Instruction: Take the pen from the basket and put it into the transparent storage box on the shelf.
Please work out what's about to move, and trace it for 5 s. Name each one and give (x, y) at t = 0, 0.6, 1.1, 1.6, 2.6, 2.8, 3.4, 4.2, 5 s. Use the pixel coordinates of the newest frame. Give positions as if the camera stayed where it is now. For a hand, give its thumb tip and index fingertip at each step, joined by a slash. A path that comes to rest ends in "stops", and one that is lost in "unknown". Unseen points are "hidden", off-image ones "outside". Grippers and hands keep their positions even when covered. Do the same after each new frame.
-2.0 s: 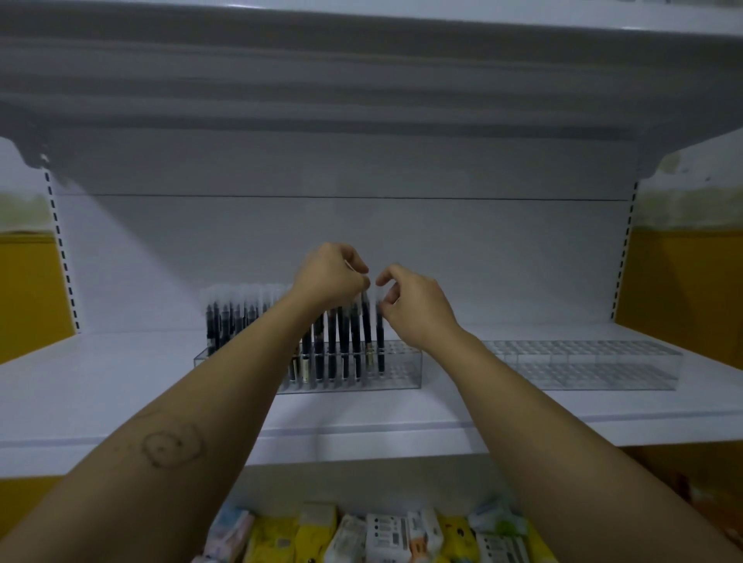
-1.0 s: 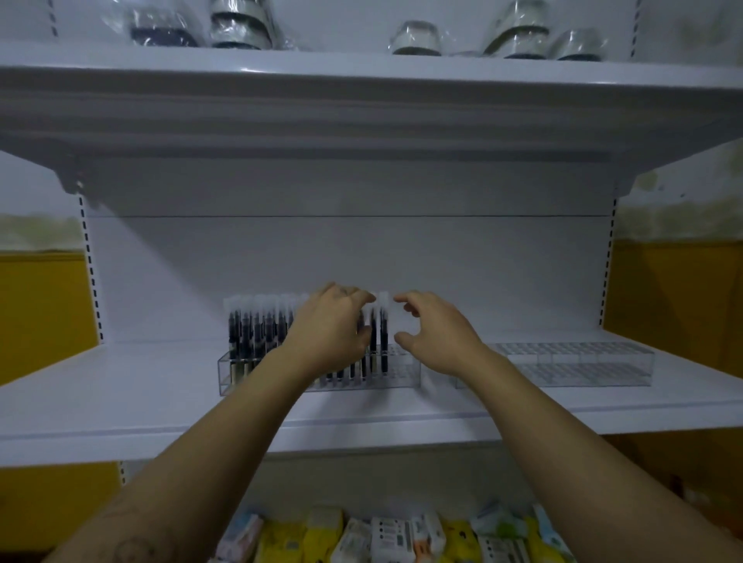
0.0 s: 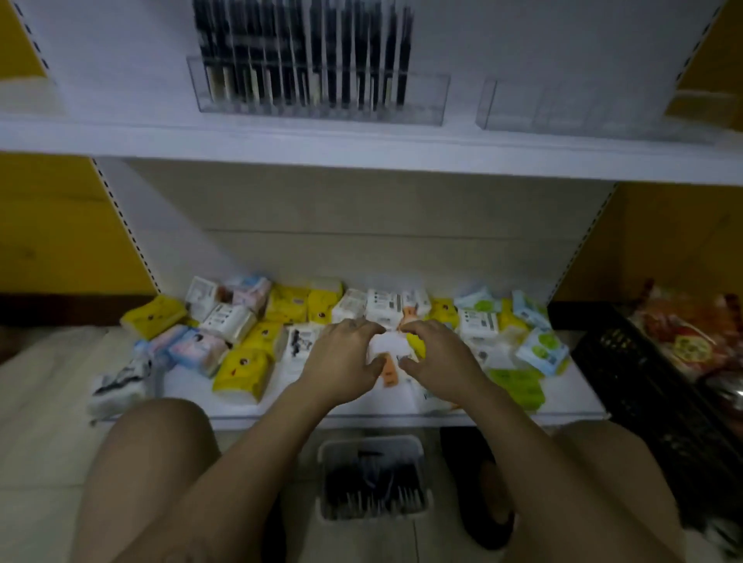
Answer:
black pen with clear cap: hidden hidden hidden hidden (351, 471) (347, 444) (369, 316) (390, 105) outside
black pen with clear cap: hidden hidden hidden hidden (390, 454) (394, 430) (407, 316) (448, 139) outside
left hand: (387, 354)/(385, 324) (352, 463)/(349, 447) (355, 526)/(349, 508) (338, 513)/(337, 524) (347, 489)/(356, 491) (337, 451)/(352, 466) (364, 328)/(372, 323) (383, 105)/(399, 96) outside
right hand: (397, 357)/(399, 323) (400, 475)/(403, 458) (413, 498)/(419, 503) (398, 504)/(392, 510) (417, 443)/(416, 458) (419, 431)/(412, 444) (419, 346)/(398, 344) (449, 120)/(428, 120) outside

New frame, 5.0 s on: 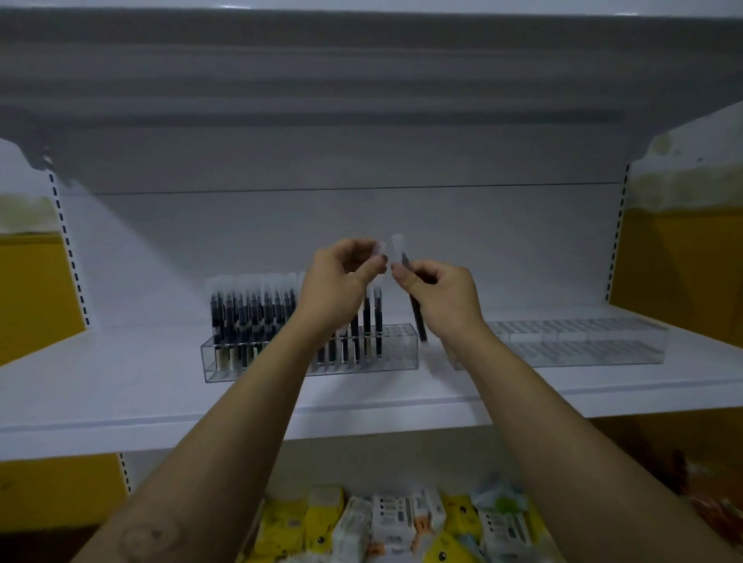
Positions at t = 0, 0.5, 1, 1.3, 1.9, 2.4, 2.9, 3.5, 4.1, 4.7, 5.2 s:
black pen with clear cap: (369, 282) (373, 285) (369, 313) (366, 312) (364, 319) hidden hidden hidden hidden hidden hidden
black pen with clear cap: (411, 290) (388, 288) (385, 311) (378, 313) (379, 316) (379, 316) (379, 316) hidden hidden hidden hidden
left hand: (381, 255)/(380, 243) (378, 249)/(379, 231) (375, 271)/(374, 258) (367, 272)/(367, 261) (364, 294)/(363, 262) (375, 410)/(376, 376) outside/(390, 560) outside outside outside outside
right hand: (395, 265)/(391, 268) (386, 258)/(394, 223) (382, 282)/(386, 254) (377, 286)/(369, 258) (385, 311)/(391, 255) (395, 413)/(397, 359) outside/(406, 553) outside outside outside outside

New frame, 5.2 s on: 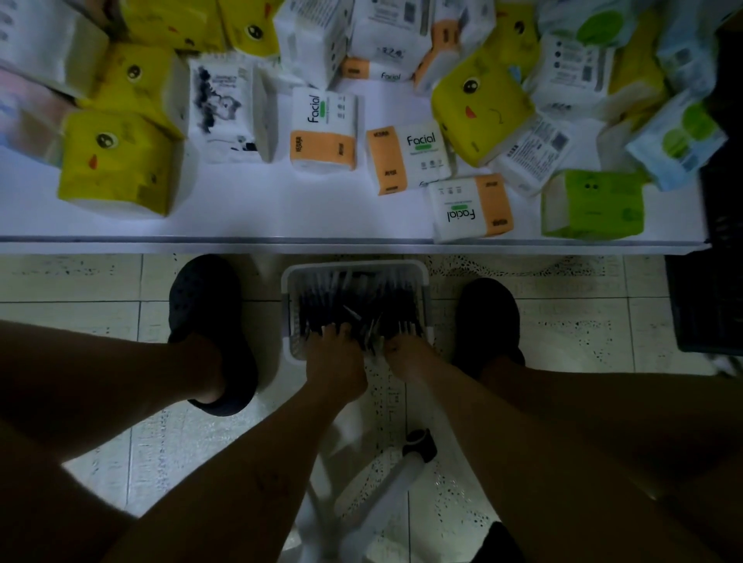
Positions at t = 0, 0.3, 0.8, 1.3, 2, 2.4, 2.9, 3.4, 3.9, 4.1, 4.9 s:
black pen with clear cap: hidden hidden (362, 325) (384, 314) (568, 26) hidden hidden hidden hidden hidden hidden
black pen with clear cap: hidden hidden hidden (441, 308) (719, 118) hidden hidden hidden hidden hidden hidden
left hand: (354, 361)/(354, 336) (353, 347)/(358, 354) (356, 355)/(359, 338) (361, 362)/(366, 347) unknown
right hand: (392, 352)/(388, 353) (389, 347)/(395, 353) (412, 343)/(420, 350) (456, 339)/(452, 331) outside/(670, 206) unknown

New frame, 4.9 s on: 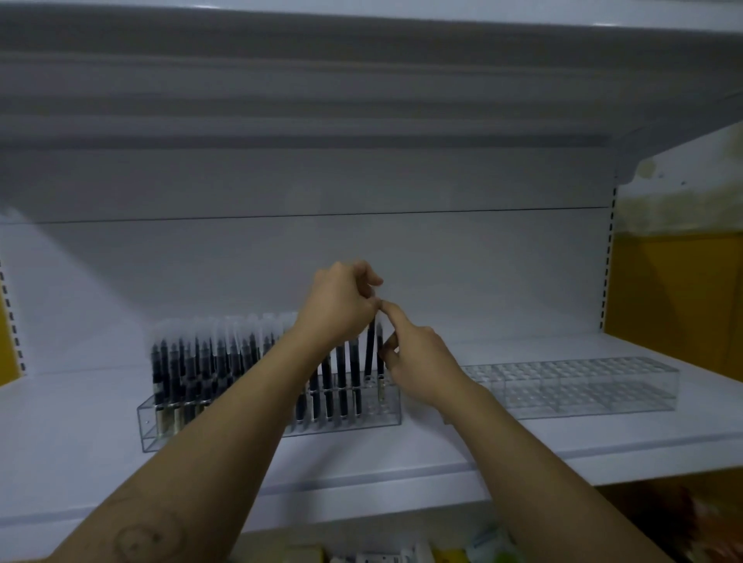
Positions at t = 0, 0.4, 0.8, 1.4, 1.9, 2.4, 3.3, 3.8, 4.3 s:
black pen with clear cap: (370, 340) (365, 343) (368, 347) (366, 356) (366, 356) hidden hidden hidden hidden
left hand: (376, 295)/(378, 284) (363, 309)/(368, 300) (375, 315)/(372, 294) (383, 426)/(384, 356) outside outside outside outside outside
right hand: (386, 346)/(374, 294) (387, 356)/(380, 293) (385, 367)/(378, 289) (386, 439)/(394, 350) outside outside outside outside outside

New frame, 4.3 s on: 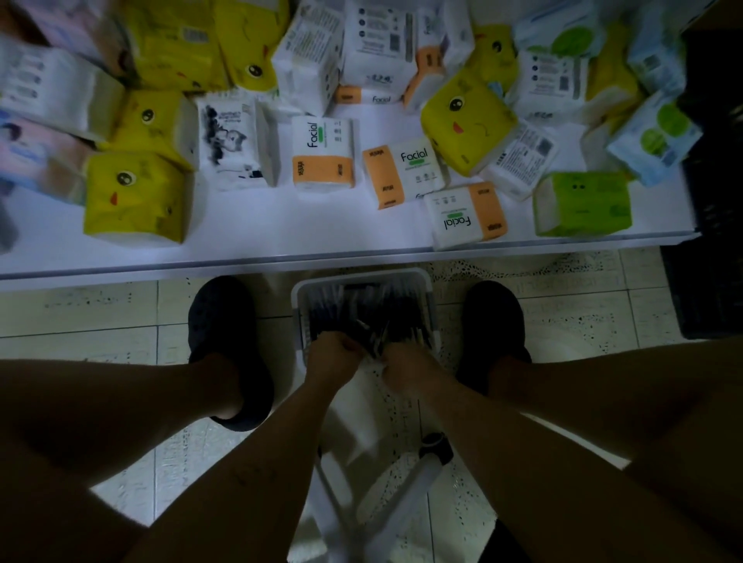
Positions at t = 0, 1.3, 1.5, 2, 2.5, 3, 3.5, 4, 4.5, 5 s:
black pen with clear cap: hidden (367, 325) (383, 302) (420, 271) hidden hidden hidden hidden hidden hidden
black pen with clear cap: hidden (440, 334) (469, 337) (590, 276) hidden hidden hidden hidden hidden hidden
left hand: (355, 352)/(357, 356) (366, 347)/(385, 346) (374, 308)/(389, 316) (427, 259)/(447, 243) unknown
right hand: (390, 371)/(389, 371) (456, 360)/(454, 368) (498, 346)/(473, 355) (544, 293)/(512, 288) unknown

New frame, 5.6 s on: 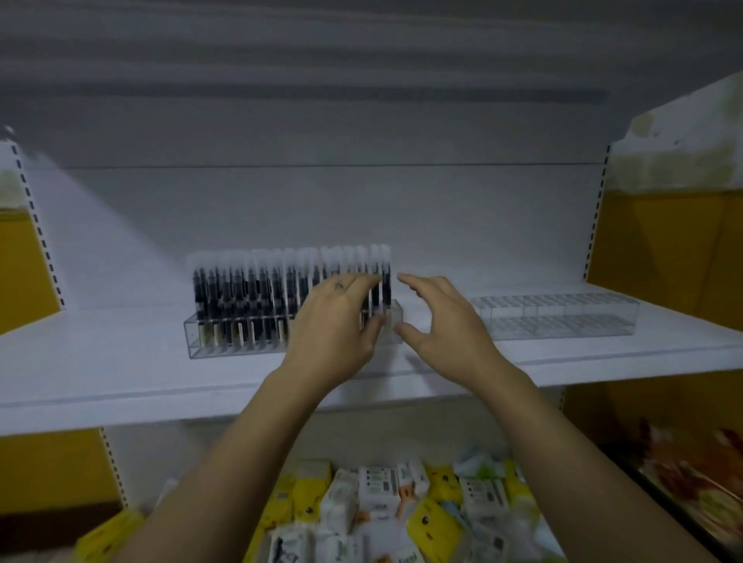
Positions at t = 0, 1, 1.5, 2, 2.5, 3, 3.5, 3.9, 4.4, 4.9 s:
black pen with clear cap: hidden hidden hidden hidden hidden hidden outside outside outside (388, 559)
left hand: (383, 312)/(380, 272) outside outside outside outside outside outside outside outside (395, 547)/(405, 550)
right hand: (397, 318)/(399, 269) outside outside outside outside outside outside outside outside outside

